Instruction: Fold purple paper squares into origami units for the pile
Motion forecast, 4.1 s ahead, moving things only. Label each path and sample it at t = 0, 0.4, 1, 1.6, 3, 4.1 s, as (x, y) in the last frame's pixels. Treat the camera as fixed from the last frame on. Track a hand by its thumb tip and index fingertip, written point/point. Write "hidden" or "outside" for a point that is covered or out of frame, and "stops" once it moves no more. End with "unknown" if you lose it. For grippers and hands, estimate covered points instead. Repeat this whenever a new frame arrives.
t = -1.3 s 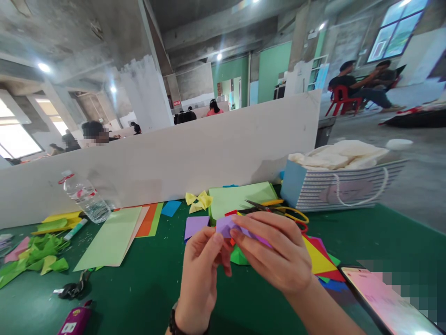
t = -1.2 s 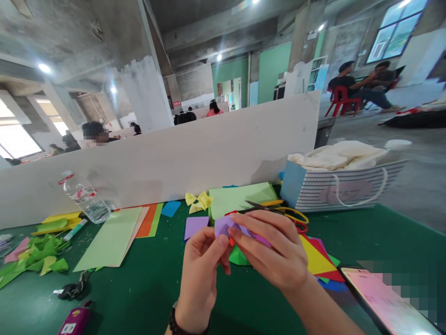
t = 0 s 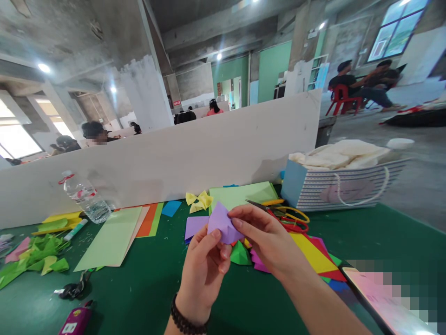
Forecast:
folded purple origami unit: (223, 224) (220, 218) (224, 219) (218, 224) (217, 228) (209, 220)
left hand: (222, 229)/(222, 234) (225, 230)/(222, 234) (230, 231)/(228, 234) (222, 231)/(222, 225) (211, 227)/(215, 225) (211, 225)/(204, 207)
right hand: (233, 220)/(228, 218) (232, 228)/(224, 219) (236, 227)/(234, 231) (225, 232)/(221, 220) (224, 235)/(216, 221) (230, 246)/(212, 247)

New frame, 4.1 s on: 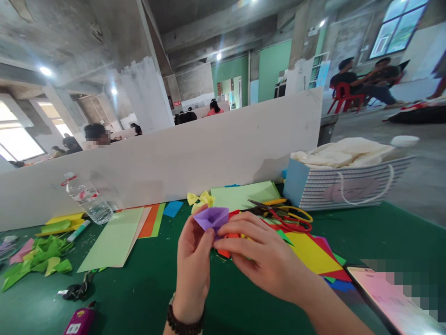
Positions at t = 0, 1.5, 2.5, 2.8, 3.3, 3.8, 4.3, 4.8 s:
folded purple origami unit: (211, 220) (214, 240) (219, 243) (209, 239) (214, 236) (218, 247) (221, 248) (223, 235)
left hand: (214, 225)/(206, 207) (214, 243)/(219, 233) (221, 242)/(226, 237) (213, 238)/(213, 235) (213, 238)/(218, 231) (222, 238)/(216, 235) (226, 237)/(219, 235) (208, 224)/(216, 214)
right hand: (233, 246)/(215, 247) (230, 240)/(224, 245) (234, 240)/(227, 245) (230, 238)/(214, 234) (232, 233)/(218, 231) (232, 238)/(223, 231) (234, 239)/(230, 238) (235, 228)/(231, 227)

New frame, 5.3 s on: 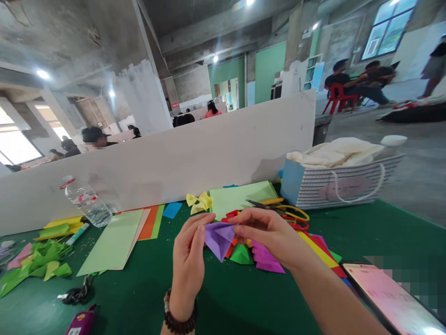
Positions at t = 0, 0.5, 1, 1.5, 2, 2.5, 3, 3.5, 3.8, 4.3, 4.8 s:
folded purple origami unit: (220, 238) (263, 222) (257, 281) (262, 279) stops
purple paper square: (198, 221) (198, 221) (198, 221) (198, 221) (205, 223) outside outside (248, 334) (237, 329) (228, 318) (227, 317)
left hand: (202, 225)/(214, 217) (185, 224)/(187, 205) (175, 225)/(179, 213) (197, 240)/(198, 229) (191, 229)/(196, 223) outside outside outside outside outside outside
right hand: (233, 231)/(231, 228) (281, 228)/(277, 225) (275, 287)/(266, 287) (283, 303)/(269, 296) (288, 301)/(278, 301) outside outside (262, 326)/(267, 332) (252, 320)/(253, 321) (243, 308)/(251, 316) (241, 309)/(250, 315)

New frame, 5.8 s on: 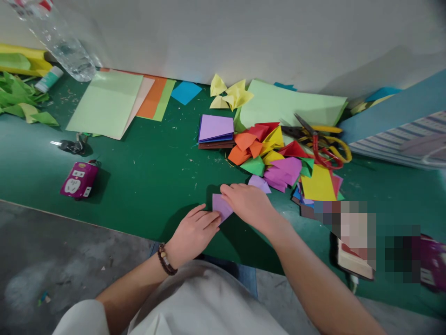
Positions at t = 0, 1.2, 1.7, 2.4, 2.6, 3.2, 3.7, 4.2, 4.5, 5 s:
left hand: (219, 228)/(224, 222) (216, 226)/(218, 219) (219, 228)/(221, 203) (211, 210)/(218, 198) (212, 212)/(219, 200) (215, 224)/(220, 201) (232, 236)/(223, 212) (240, 238)/(223, 209) (239, 238)/(224, 210) (240, 245)/(226, 210)
right hand: (224, 195)/(227, 196) (221, 194)/(226, 195) (223, 193)/(227, 196) (215, 212)/(219, 212) (217, 214)/(218, 213) (228, 231)/(225, 225) (236, 203)/(234, 198) (235, 201)/(228, 195) (236, 206)/(230, 200) (238, 212)/(241, 212)

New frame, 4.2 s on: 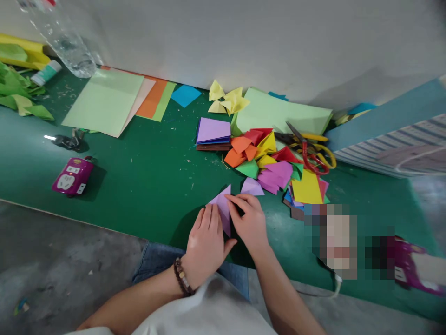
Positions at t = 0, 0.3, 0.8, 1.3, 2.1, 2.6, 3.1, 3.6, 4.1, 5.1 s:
left hand: (235, 238)/(219, 210) (234, 238)/(220, 211) (234, 245)/(222, 211) (231, 249)/(222, 212) stops
right hand: (231, 202)/(224, 196) (231, 206)/(226, 201) (233, 212)/(236, 212) (233, 207)/(236, 210) (233, 193)/(235, 196) (237, 192)/(240, 195) (233, 184)/(235, 189) (241, 183)/(238, 183) (230, 203)/(228, 205) (231, 232)/(227, 235)

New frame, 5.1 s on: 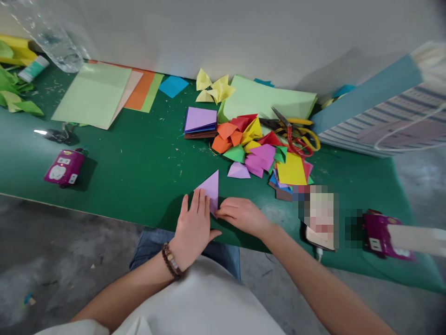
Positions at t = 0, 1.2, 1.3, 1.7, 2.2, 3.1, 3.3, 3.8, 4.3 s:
right hand: (217, 214)/(214, 218) (219, 206)/(219, 209) (219, 209)/(219, 212) (219, 189)/(217, 193) (217, 220)/(217, 224) (219, 187)/(218, 192) (219, 177)/(217, 181) (219, 177)/(218, 179) (219, 209)/(220, 216)

